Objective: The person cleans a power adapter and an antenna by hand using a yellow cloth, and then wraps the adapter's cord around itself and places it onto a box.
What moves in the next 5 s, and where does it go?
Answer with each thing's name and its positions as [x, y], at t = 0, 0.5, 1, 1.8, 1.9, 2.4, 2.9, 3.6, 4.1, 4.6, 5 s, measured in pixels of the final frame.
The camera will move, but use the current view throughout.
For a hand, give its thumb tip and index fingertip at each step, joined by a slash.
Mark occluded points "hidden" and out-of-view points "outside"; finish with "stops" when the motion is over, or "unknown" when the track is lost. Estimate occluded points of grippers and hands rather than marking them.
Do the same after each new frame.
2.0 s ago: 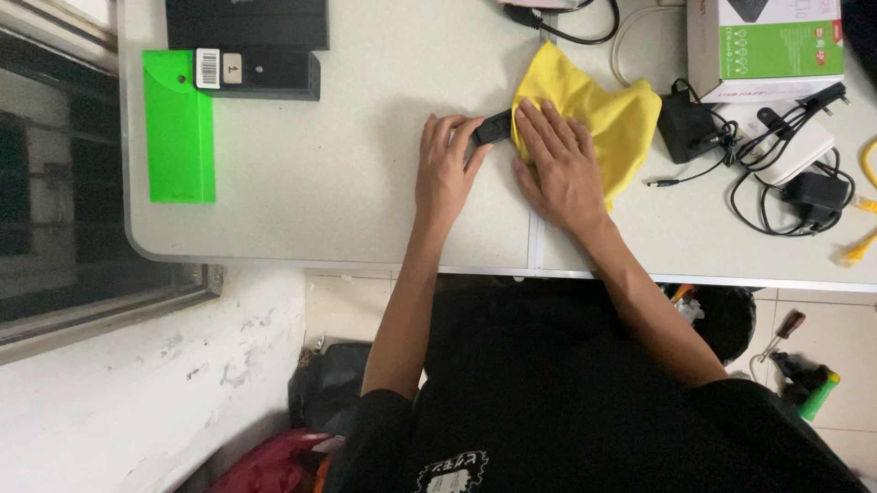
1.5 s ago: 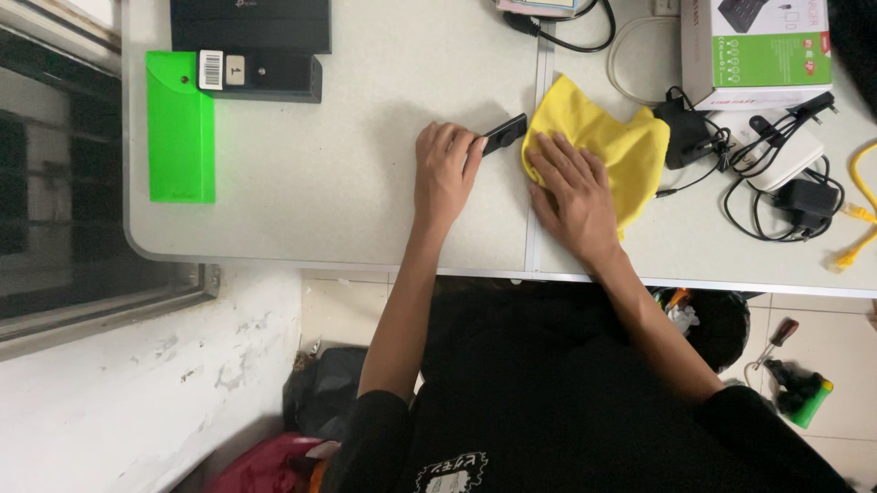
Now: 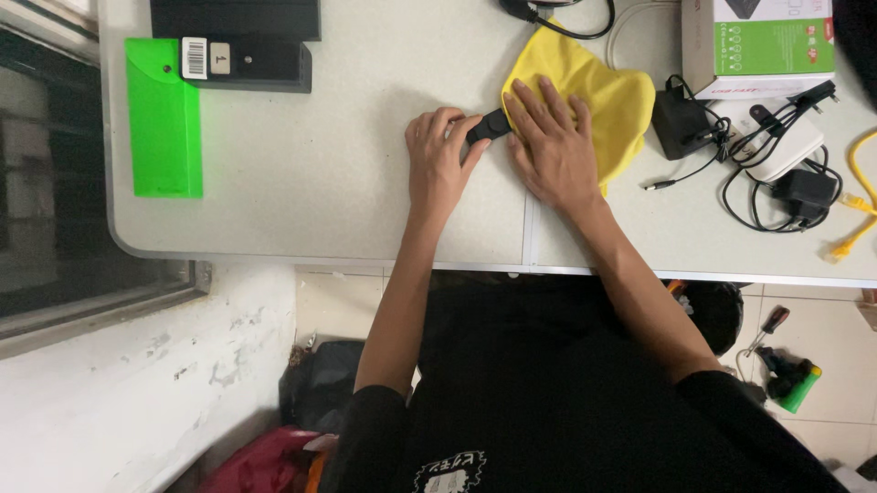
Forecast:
yellow cloth: [581, 107] [588, 119] [585, 116] [592, 110] [592, 110] [596, 115] [589, 130] [592, 126] [588, 110] [594, 132] [576, 113]
left hand: [488, 145]/[477, 120] [489, 146]/[479, 119] [484, 140]/[469, 115] [478, 139]/[476, 135] [465, 144]/[478, 116] [496, 151]/[486, 112] [497, 146]/[486, 121] [489, 142]/[482, 120] stops
right hand: [513, 141]/[509, 94] [524, 158]/[519, 115] [518, 156]/[515, 113] [529, 140]/[521, 110] [528, 140]/[520, 110] [532, 141]/[525, 109] [521, 174]/[511, 137] [519, 165]/[520, 120] [514, 145]/[515, 98] [529, 164]/[519, 127] [500, 155]/[495, 108]

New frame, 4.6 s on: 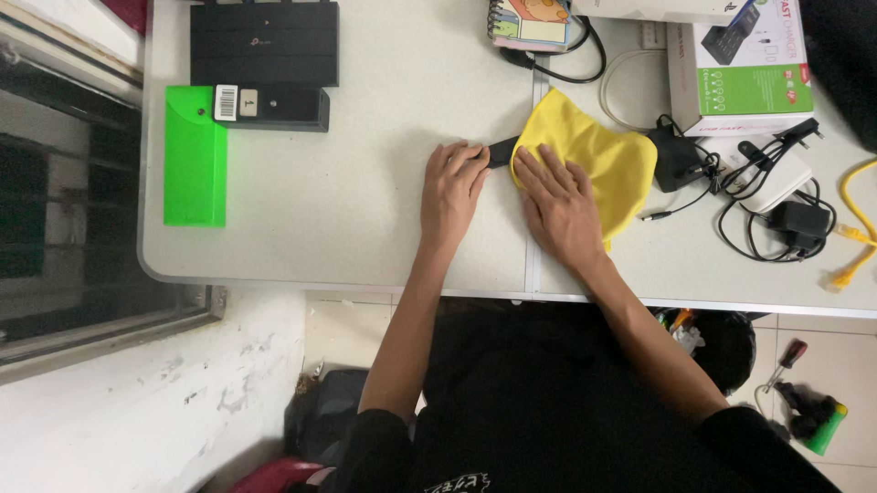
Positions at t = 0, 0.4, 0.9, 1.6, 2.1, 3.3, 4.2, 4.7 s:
yellow cloth: [585, 164] [568, 147] [588, 168] [592, 168] [586, 155] [613, 172] [581, 165] [581, 165]
small flat black antenna: [502, 152] [487, 162] [500, 160] [503, 160] [499, 160] [507, 163] [363, 144] [300, 99]
left hand: [488, 171]/[485, 151] [488, 174]/[480, 149] [489, 175]/[479, 155] [490, 177]/[481, 156] [488, 177]/[481, 156] [491, 181]/[486, 151] [346, 157]/[326, 139] [287, 125]/[261, 98]
right hand: [526, 194]/[516, 160] [499, 185]/[494, 143] [526, 204]/[520, 164] [533, 201]/[527, 167] [523, 179]/[519, 142] [546, 191]/[556, 154] [387, 160]/[377, 129] [324, 119]/[324, 87]

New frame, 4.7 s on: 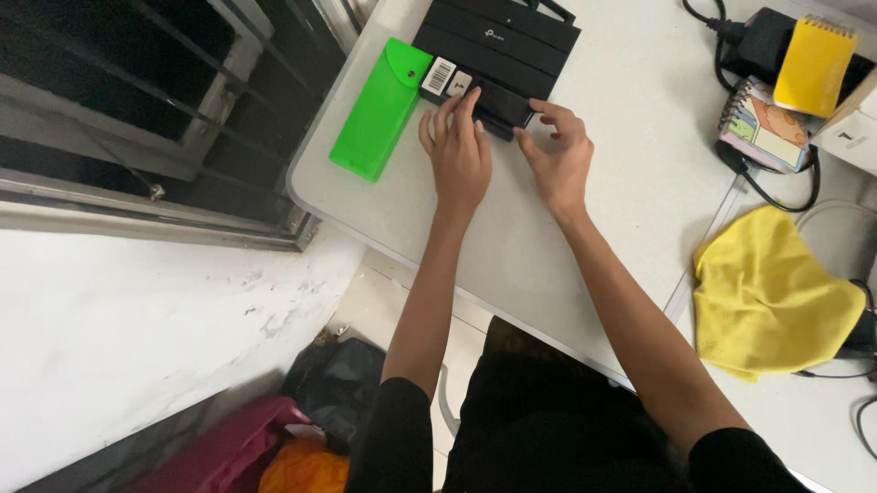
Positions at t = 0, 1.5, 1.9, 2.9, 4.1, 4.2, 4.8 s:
yellow cloth: [767, 296] [805, 299] [769, 282] [746, 243] [733, 218] stops
black power adapter with cord: [859, 331] [859, 331] [859, 331] [845, 329] [675, 247] stops
left hand: [480, 124]/[474, 92] [707, 291]/[730, 257] [706, 314]/[741, 274] [711, 300]/[732, 286] [669, 228]/[688, 207] [662, 219]/[677, 197] [742, 291]/[742, 262]
right hand: [515, 133]/[533, 106] [725, 304]/[772, 277] [759, 289]/[773, 263] [797, 350]/[873, 349] [757, 275]/[769, 262] [752, 285]/[766, 268] [769, 290]/[771, 284]

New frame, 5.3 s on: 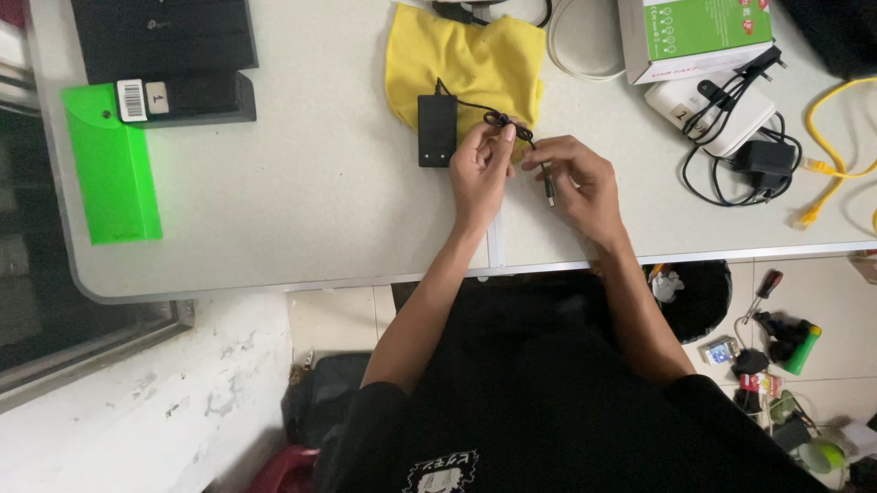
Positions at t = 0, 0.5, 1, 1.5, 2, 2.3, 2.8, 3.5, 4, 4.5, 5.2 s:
left hand: [510, 131]/[514, 128] [515, 140]/[519, 127] [511, 139]/[515, 117] [511, 141]/[512, 121] [509, 140]/[507, 121] [510, 140]/[502, 119] [511, 139]/[498, 118] [500, 164]/[513, 127] [510, 143]/[505, 133] [513, 143]/[503, 131] [514, 141]/[509, 132]
right hand: [549, 163]/[531, 154] [558, 152]/[571, 129] [543, 148]/[546, 123] [534, 144]/[535, 128] [525, 145]/[521, 126] [525, 145]/[528, 131] [533, 143]/[536, 130] [542, 155]/[545, 143] [536, 155]/[534, 137] [533, 147]/[531, 131] [521, 157]/[539, 121]

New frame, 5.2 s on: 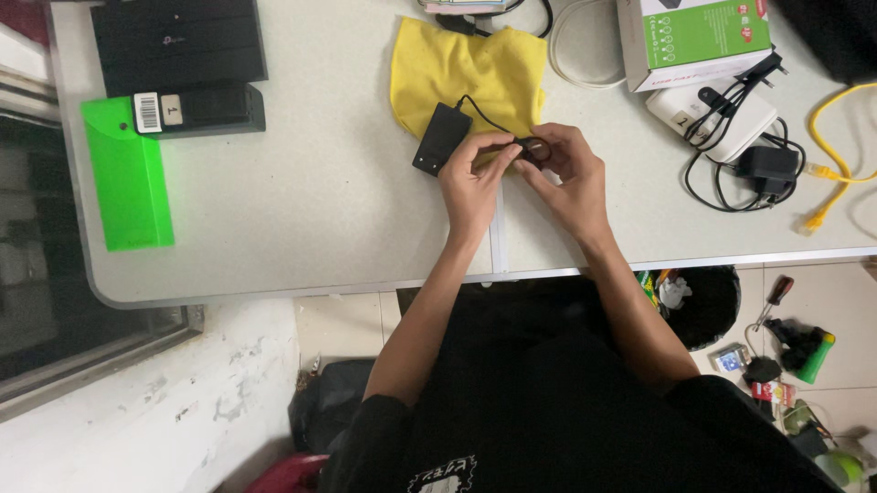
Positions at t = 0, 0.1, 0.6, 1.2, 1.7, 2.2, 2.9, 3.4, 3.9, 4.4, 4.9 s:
black power adapter with cord: [441, 138] [441, 139] [444, 140] [443, 141] [443, 142] [442, 141] [438, 141] [440, 141] [439, 142] [439, 141] [461, 134]
left hand: [512, 148]/[507, 139] [514, 151]/[509, 139] [505, 151]/[506, 135] [517, 154]/[509, 149] [514, 156]/[506, 149] [512, 154]/[511, 141] [513, 154]/[510, 144] [502, 152]/[507, 139] [489, 147]/[493, 138] [451, 172]/[414, 124] [478, 172]/[439, 123]
right hand: [519, 164]/[536, 128] [525, 160]/[533, 131] [537, 159]/[542, 125] [543, 153]/[548, 125] [539, 155]/[539, 130] [537, 151]/[536, 137] [527, 159]/[523, 146] [536, 152]/[530, 138] [543, 156]/[540, 141] [527, 170]/[528, 142] [502, 172]/[509, 135]

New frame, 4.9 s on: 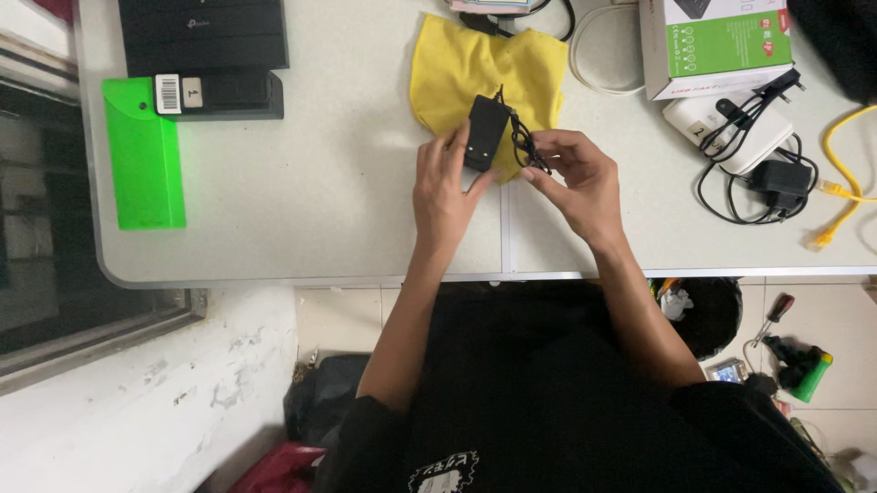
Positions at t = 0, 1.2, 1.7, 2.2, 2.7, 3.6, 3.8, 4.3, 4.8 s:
yellow cloth: [488, 82] [488, 82] [488, 82] [488, 82] [488, 82] [544, 95] [538, 110] [527, 112] [538, 90]
black power adapter with cord: [485, 133] [500, 140] [495, 150] [511, 125] [460, 134] [469, 131] [499, 129] [505, 142] [497, 123]
left hand: [498, 172]/[464, 121] [496, 170]/[472, 124] [467, 164]/[459, 124] [478, 160]/[468, 128] [495, 169]/[435, 117] [497, 167]/[446, 124] [525, 167]/[478, 115] [523, 176]/[487, 125] [517, 162]/[480, 122]
right hand: [525, 173]/[534, 137] [512, 172]/[524, 131] [532, 158]/[553, 105] [503, 162]/[538, 125] [499, 194]/[485, 148] [549, 136]/[561, 126] [546, 143]/[560, 93] [542, 121]/[530, 92] [529, 151]/[529, 104]

